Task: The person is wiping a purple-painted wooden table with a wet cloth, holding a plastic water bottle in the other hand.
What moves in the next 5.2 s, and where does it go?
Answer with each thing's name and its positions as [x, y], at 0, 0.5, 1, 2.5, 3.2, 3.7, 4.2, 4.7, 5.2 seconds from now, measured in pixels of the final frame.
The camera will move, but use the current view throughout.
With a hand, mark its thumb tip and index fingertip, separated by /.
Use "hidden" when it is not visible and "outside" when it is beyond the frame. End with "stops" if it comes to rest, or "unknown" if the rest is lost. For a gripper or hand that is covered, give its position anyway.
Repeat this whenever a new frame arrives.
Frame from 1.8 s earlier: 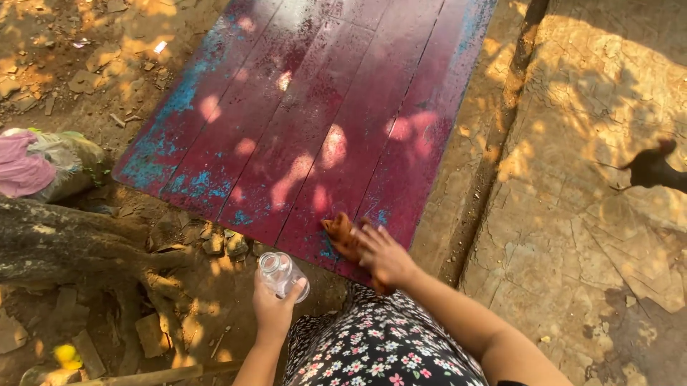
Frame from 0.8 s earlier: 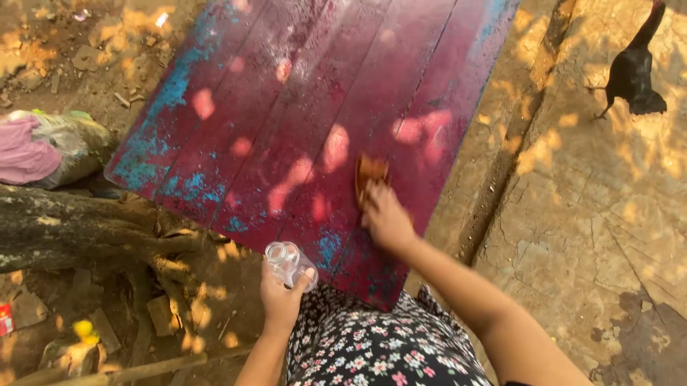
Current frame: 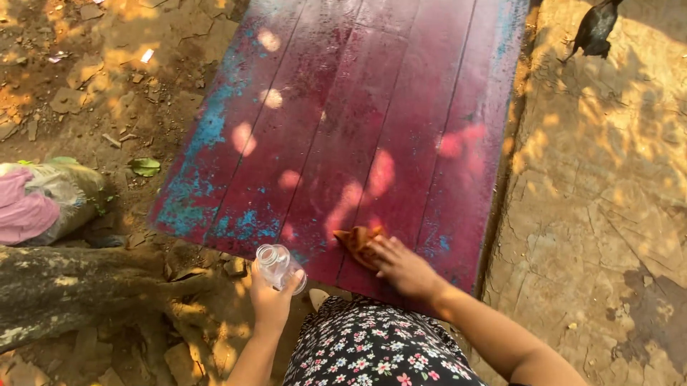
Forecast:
orange-brown cloth: [362, 242] [320, 220] [327, 151] [245, 220] [220, 218] [275, 173] [390, 175] [367, 222] [307, 240]
clear plastic bottle: [280, 268] [248, 273] [231, 282] [220, 285] [227, 295] [234, 282] [241, 279] [246, 278] [246, 277]
left hand: [300, 273]/[274, 254] [266, 274]/[245, 259] [252, 282]/[227, 267] [237, 284]/[215, 270] [243, 295]/[222, 280] [252, 284]/[232, 266] [259, 282]/[238, 263] [265, 283]/[244, 264] [266, 281]/[244, 260]
right hand: [379, 275]/[371, 254] [323, 267]/[317, 243] [313, 190]/[314, 169] [267, 251]/[256, 232] [247, 247]/[232, 228] [270, 216]/[268, 194] [378, 201]/[386, 186] [379, 236]/[380, 224] [324, 276]/[314, 258]

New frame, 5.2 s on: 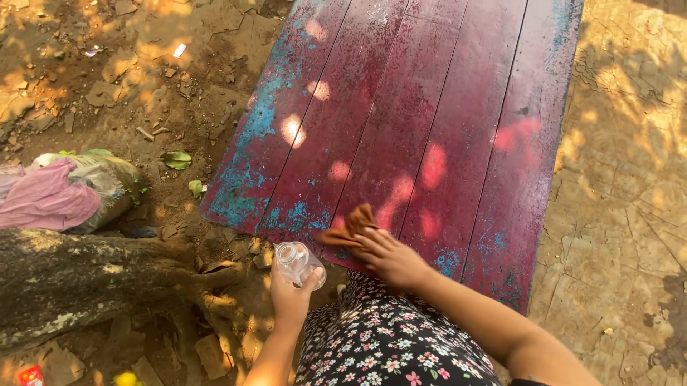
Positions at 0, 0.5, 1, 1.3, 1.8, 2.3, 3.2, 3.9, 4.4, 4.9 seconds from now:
orange-brown cloth: [352, 228] [353, 192] [438, 168] [395, 236] [364, 195] [403, 149] [297, 216] [346, 223] [383, 170] [401, 160]
clear plastic bottle: [299, 265] [308, 256] [317, 251] [322, 250] [306, 258] [290, 271] [277, 278] [298, 246] [309, 252] [301, 259]
left hand: [320, 269]/[296, 248] [327, 263]/[306, 243] [335, 260]/[316, 237] [341, 258]/[321, 235] [324, 263]/[302, 243] [309, 274]/[287, 255] [295, 281]/[272, 262] [318, 252]/[297, 233] [327, 259]/[306, 238] [320, 264]/[298, 244]
right hand: [371, 265]/[359, 247] [358, 236]/[351, 214] [414, 196]/[424, 178] [413, 269]/[409, 239] [362, 252]/[363, 218] [363, 184]/[391, 154] [311, 267]/[304, 232] [355, 271]/[349, 240] [358, 221]/[373, 189] [363, 196]/[383, 170]

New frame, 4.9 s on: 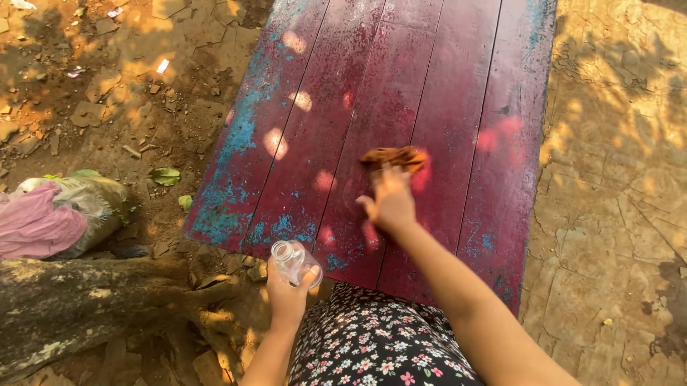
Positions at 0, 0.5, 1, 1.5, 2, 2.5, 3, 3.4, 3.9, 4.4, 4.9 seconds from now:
orange-brown cloth: [394, 161] [426, 175] [396, 224] [358, 230] [337, 201] [404, 165] [443, 202] [387, 256] [437, 197] [454, 195] [421, 269]
clear plastic bottle: [296, 264] [293, 265] [296, 266] [299, 264] [295, 269] [300, 271] [320, 265] [349, 256] [410, 275] [403, 300] [411, 305]
left hand: [316, 269]/[294, 249] [311, 270]/[287, 250] [315, 271]/[293, 252] [318, 269]/[295, 250] [313, 273]/[289, 254] [318, 274]/[297, 257] [338, 271]/[318, 248] [369, 261]/[345, 240] [430, 278]/[401, 258] [423, 300]/[390, 282] [429, 305]/[398, 288]
right hand: [358, 199]/[377, 171] [415, 199]/[426, 178] [406, 254]/[406, 232] [373, 274]/[368, 244] [336, 262]/[338, 225] [370, 202]/[390, 178] [441, 226]/[449, 205] [405, 296]/[394, 267] [434, 259]/[432, 220] [457, 231]/[459, 205] [451, 312]/[429, 293]

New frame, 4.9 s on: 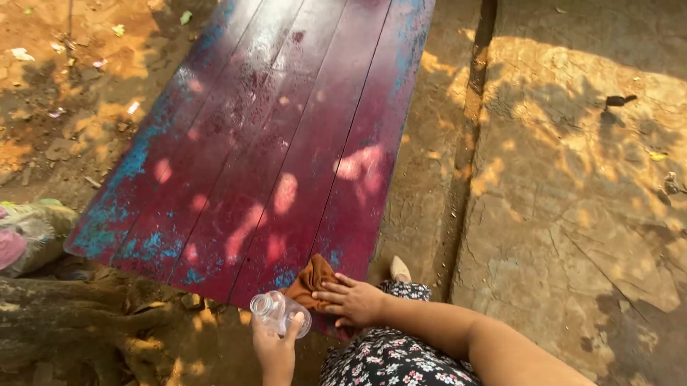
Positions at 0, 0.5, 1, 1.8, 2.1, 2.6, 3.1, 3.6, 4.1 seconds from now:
orange-brown cloth: [311, 283] [358, 198] [352, 207] [332, 216] [359, 123] [297, 182] [272, 187] [304, 105] [321, 116]
clear plastic bottle: [280, 315] [323, 256] [316, 262] [318, 238] [305, 241] [292, 245] [291, 265] [291, 265] [295, 236]
left hand: [298, 316]/[271, 298] [339, 255]/[313, 243] [333, 259]/[301, 252] [333, 236]/[307, 228] [320, 237]/[290, 231] [307, 239]/[276, 237] [301, 253]/[275, 253] [307, 258]/[281, 255] [312, 231]/[282, 229]
right hand: [335, 328]/[319, 307] [381, 216]/[374, 204] [361, 256]/[340, 222] [346, 256]/[322, 241] [356, 144]/[355, 123] [305, 202]/[285, 192] [282, 226]/[259, 204] [287, 128]/[290, 104] [317, 134]/[312, 115]

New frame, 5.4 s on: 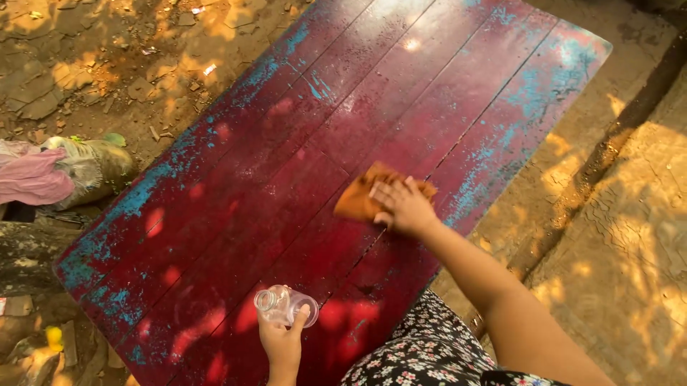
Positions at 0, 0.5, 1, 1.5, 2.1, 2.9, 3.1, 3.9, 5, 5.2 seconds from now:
orange-brown cloth: [378, 195] [368, 278] [370, 274] [405, 242] [420, 218] [371, 245] [409, 188] [438, 199] [433, 203] [439, 179]
clear plastic bottle: [287, 307] [307, 311] [317, 324] [317, 324] [343, 290] [340, 296] [341, 295] [349, 289] [361, 280] [360, 280]
left hand: [305, 308]/[278, 290] [326, 313]/[302, 292] [335, 330]/[313, 306] [335, 329]/[312, 305] [361, 296]/[337, 271] [360, 299]/[333, 279] [360, 296]/[334, 277] [368, 296]/[346, 272] [379, 286]/[356, 263] [379, 286]/[355, 263]
right hand: [375, 219]/[372, 191] [381, 320]/[363, 289] [367, 324]/[356, 294] [376, 294]/[375, 256] [388, 270]/[393, 229] [373, 293]/[362, 256] [400, 215]/[394, 189] [418, 221]/[425, 196] [433, 215]/[436, 192] [409, 214]/[424, 185]

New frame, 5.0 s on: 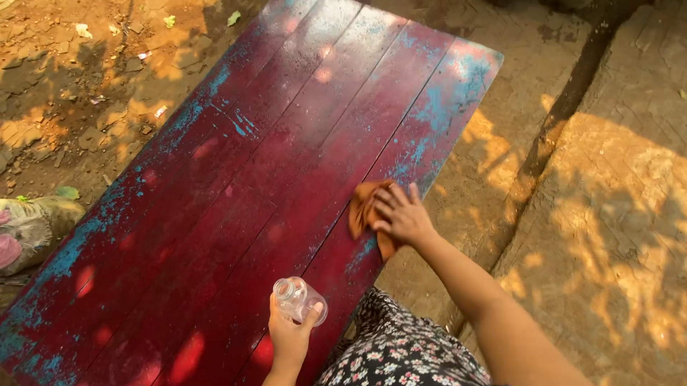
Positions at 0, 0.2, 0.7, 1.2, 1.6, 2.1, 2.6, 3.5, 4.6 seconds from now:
orange-brown cloth: [372, 212] [377, 188] [413, 170] [370, 227] [357, 201] [387, 180] [378, 207] [381, 180] [386, 198]
clear plastic bottle: [299, 301] [300, 302] [299, 298] [312, 288] [310, 293] [304, 301] [304, 297] [306, 299] [298, 304]
left hand: [318, 305]/[295, 284] [319, 304]/[293, 284] [319, 301]/[293, 282] [331, 292]/[307, 271] [330, 296]/[306, 277] [323, 303]/[299, 285] [324, 299]/[299, 279] [324, 300]/[300, 282] [315, 308]/[291, 286]
right hand: [373, 225]/[375, 201] [352, 227]/[363, 196] [388, 184]/[398, 161] [369, 240]/[367, 214] [352, 242]/[353, 205] [359, 215]/[360, 183] [378, 233]/[367, 207] [356, 220]/[357, 193] [387, 223]/[379, 203]

